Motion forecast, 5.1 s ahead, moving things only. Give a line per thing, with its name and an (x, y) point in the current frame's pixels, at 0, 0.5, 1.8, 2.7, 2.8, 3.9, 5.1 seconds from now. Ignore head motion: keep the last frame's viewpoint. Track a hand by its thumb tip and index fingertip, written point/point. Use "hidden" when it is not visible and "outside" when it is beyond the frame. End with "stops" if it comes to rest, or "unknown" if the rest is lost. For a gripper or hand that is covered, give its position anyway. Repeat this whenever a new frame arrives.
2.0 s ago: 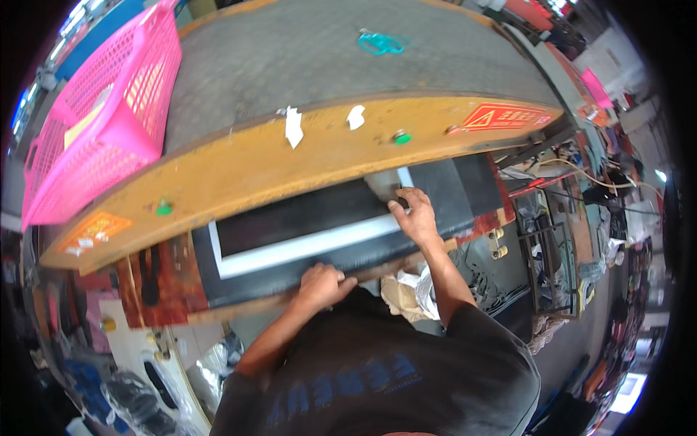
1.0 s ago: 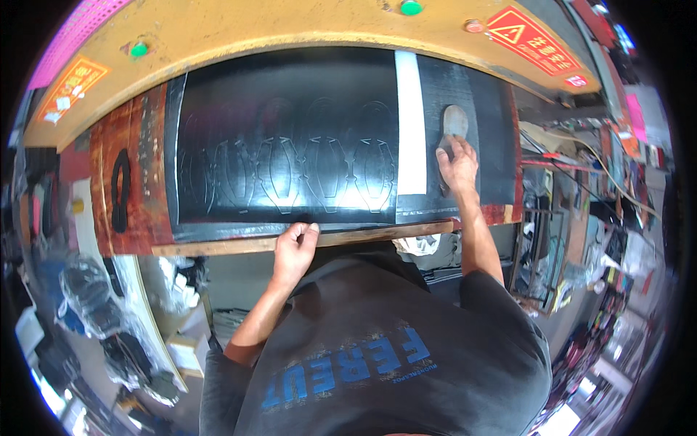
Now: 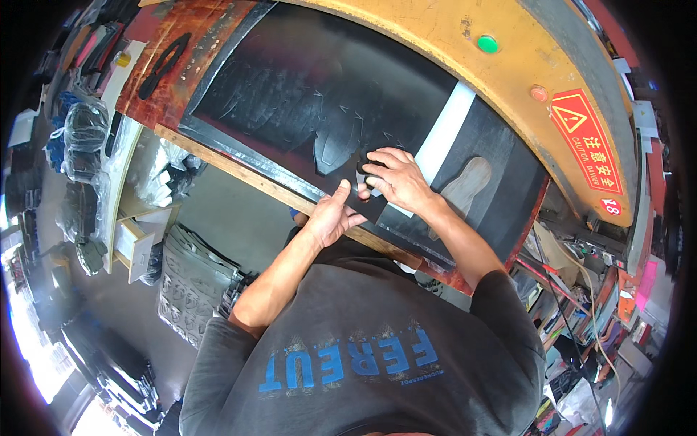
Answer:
large glossy black sheet: (321, 104) (307, 107) (316, 111) (308, 98) (307, 98) (314, 93) (307, 80)
bunch of black cut shoe pieces: (387, 158) (450, 94) (345, 141) (340, 134) (340, 136) (312, 126) (266, 107)
left hand: (344, 180)/(362, 187) (351, 181)/(366, 189) (310, 166)/(322, 165) (314, 153)/(327, 160) (314, 153)/(327, 161) (285, 145)/(297, 147) (251, 133)/(258, 133)
right hand: (369, 181)/(368, 167) (489, 80)/(473, 77) (356, 156)/(332, 140) (336, 159)/(327, 138) (336, 155)/(328, 135) (308, 149)/(298, 121) (266, 129)/(260, 106)

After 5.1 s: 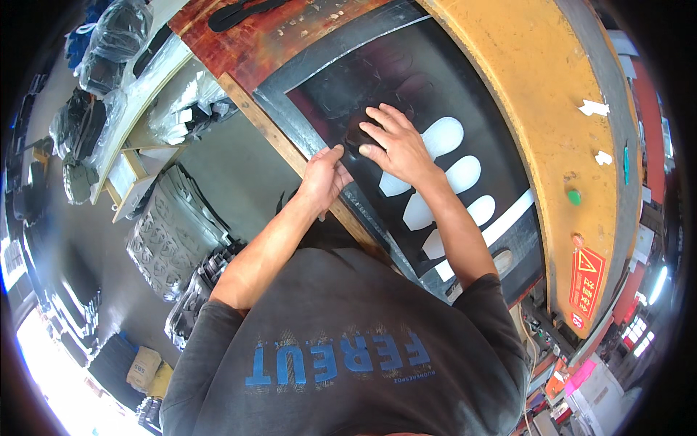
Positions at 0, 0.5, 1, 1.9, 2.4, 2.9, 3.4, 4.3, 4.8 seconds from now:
large glossy black sheet: (408, 109) (415, 110) (420, 137) (446, 126) stops
bunch of black cut shoe pieces: (372, 129) (385, 99) (386, 36) (508, 62) (453, 132) (430, 159) (425, 157) (431, 169) (448, 272)
left hand: (340, 143)/(348, 148) (353, 157)/(355, 169) (327, 118)/(325, 132) (310, 125)/(309, 136) (395, 128)/(403, 112) (390, 144)/(407, 132) (393, 153)/(403, 139) (432, 169)/(431, 161) (470, 234)/(451, 241)
right hand: (363, 152)/(366, 123) (397, 130)/(396, 104) (392, 88)/(386, 59) (533, 86)/(541, 77) (471, 170)/(472, 142) (446, 158)/(445, 152) (449, 161)/(443, 153) (465, 194)/(460, 179) (463, 260)/(450, 238)

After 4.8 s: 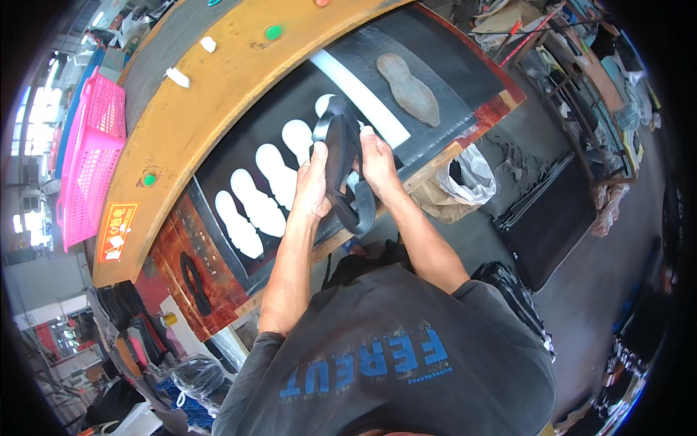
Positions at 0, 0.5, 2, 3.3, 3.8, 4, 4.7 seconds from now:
large glossy black sheet: (272, 136) (272, 136) (272, 136) (294, 158) (305, 150) (302, 154) (298, 153)
bunch of black cut shoe pieces: (343, 163) (448, 160) (191, 284) (189, 287) (198, 282) stops
left hand: (318, 140)/(340, 150) (422, 135)/(417, 156) (206, 265)/(200, 275) (256, 285)/(261, 288) (197, 285)/(190, 286) stops
right hand: (367, 127)/(351, 143) (439, 158)/(429, 156) (421, 238)/(422, 238) (446, 147)/(453, 151) (453, 136)/(461, 144) (451, 136)/(459, 146) (449, 138)/(457, 151)

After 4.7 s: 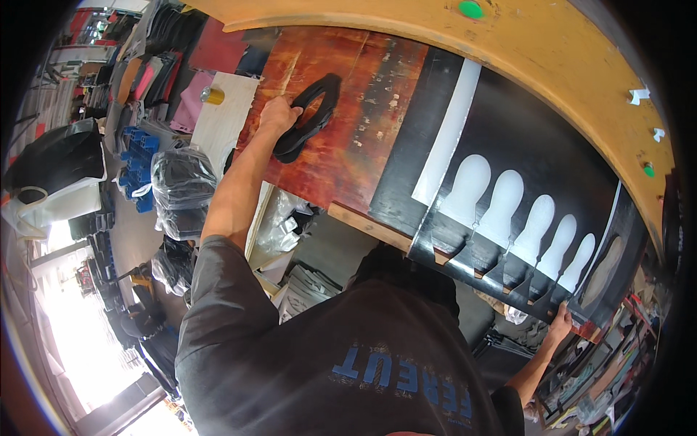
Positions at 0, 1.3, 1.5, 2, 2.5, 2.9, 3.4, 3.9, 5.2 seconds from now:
sole-shaped metal cutting die: (602, 271) (602, 271) (602, 271) (602, 271) (602, 271) (602, 271) (602, 271) (613, 260) (493, 134)
large glossy black sheet: (528, 174) (527, 170) (529, 170) (531, 175) (532, 178) (546, 187) (539, 196) (533, 184) (539, 188)
bunch of black cut shoe pieces: (307, 118) (306, 114) (307, 114) (307, 112) (319, 104) (318, 105) (312, 109) stops
stack of black shoe-shaped rings: (307, 120) (306, 116) (307, 116) (306, 114) (318, 106) (316, 107) (312, 110) stops
left hand: (302, 110)/(289, 104) (295, 117)/(285, 108) (299, 116)/(286, 106) (307, 95)/(299, 83) (334, 77)/(328, 62) (345, 74)/(331, 59) (417, 212)/(415, 209) (477, 199)/(482, 167) (444, 201)/(445, 166)
right hand: (565, 302)/(556, 309) (565, 301)/(556, 308) (565, 300)/(556, 308) (563, 298)/(557, 305) (561, 299)/(559, 306) (561, 302)/(552, 310) (579, 299)/(586, 301) (602, 253)/(615, 246) (564, 200)/(573, 199)

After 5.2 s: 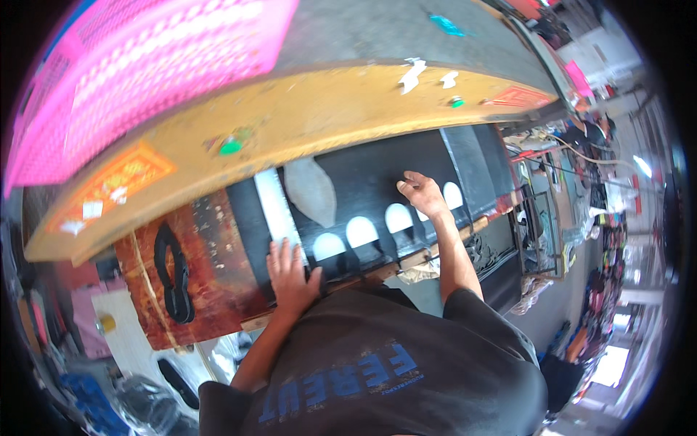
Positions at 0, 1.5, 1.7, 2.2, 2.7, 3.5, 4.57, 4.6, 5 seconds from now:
sole-shaped metal cutting die: (310, 191) (303, 191) (343, 196) (340, 176) (338, 163) (335, 142) (374, 164) (375, 162) (373, 136)
large glossy black sheet: (376, 191) (373, 203) (377, 214) (374, 204) (360, 163) (367, 168) (380, 198) (379, 192) (385, 157)
red wooden sliding press table with cutting mat: (338, 218) (338, 218) (338, 218) (338, 218) (318, 189) (330, 196) (360, 218) (360, 218) (361, 185)
left hand: (317, 271)/(296, 247) (323, 262)/(318, 250) (328, 283)/(327, 271) (321, 269)/(319, 254) (290, 215)/(271, 198) (292, 228)/(275, 213) (335, 247)/(325, 226) (334, 243)/(326, 222) (362, 223)/(352, 215)
right hand: (400, 181)/(407, 170) (301, 227)/(301, 190) (348, 223)/(342, 193) (350, 211)/(352, 186) (420, 128)/(425, 116) (381, 206)/(383, 203) (382, 198)/(383, 176) (386, 189)/(387, 171) (438, 114)/(451, 99)

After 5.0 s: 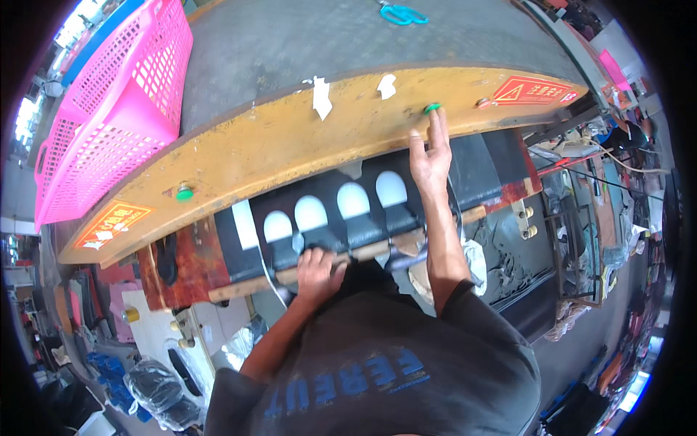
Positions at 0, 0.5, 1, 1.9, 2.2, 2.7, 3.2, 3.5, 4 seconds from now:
sole-shaped metal cutting die: (351, 169) (351, 169) (351, 169) (399, 199) (389, 173) (389, 173) (389, 173) (389, 173) (425, 200)
large glossy black sheet: (343, 213) (343, 213) (343, 213) (355, 244) (352, 219) (352, 195) (352, 195) (356, 208) (356, 241)
red wooden sliding press table with cutting mat: (343, 223) (334, 210) (342, 236) (348, 267) (347, 245) (346, 211) (349, 210) (359, 234) (363, 265)
left hand: (343, 262)/(334, 253) (337, 240)/(326, 232) (343, 272)/(337, 273) (345, 293)/(344, 291) (359, 280)/(358, 277) (348, 233)/(340, 226) (345, 239)/(340, 232) (353, 274)/(350, 267) (351, 301)/(353, 295)
right hand: (423, 141)/(440, 118) (370, 218)/(369, 208) (382, 228)/(387, 209) (398, 239)/(398, 219) (417, 194)/(426, 173) (405, 187)/(408, 170) (394, 218)/(396, 217) (411, 222)/(419, 204) (424, 229)/(426, 205)

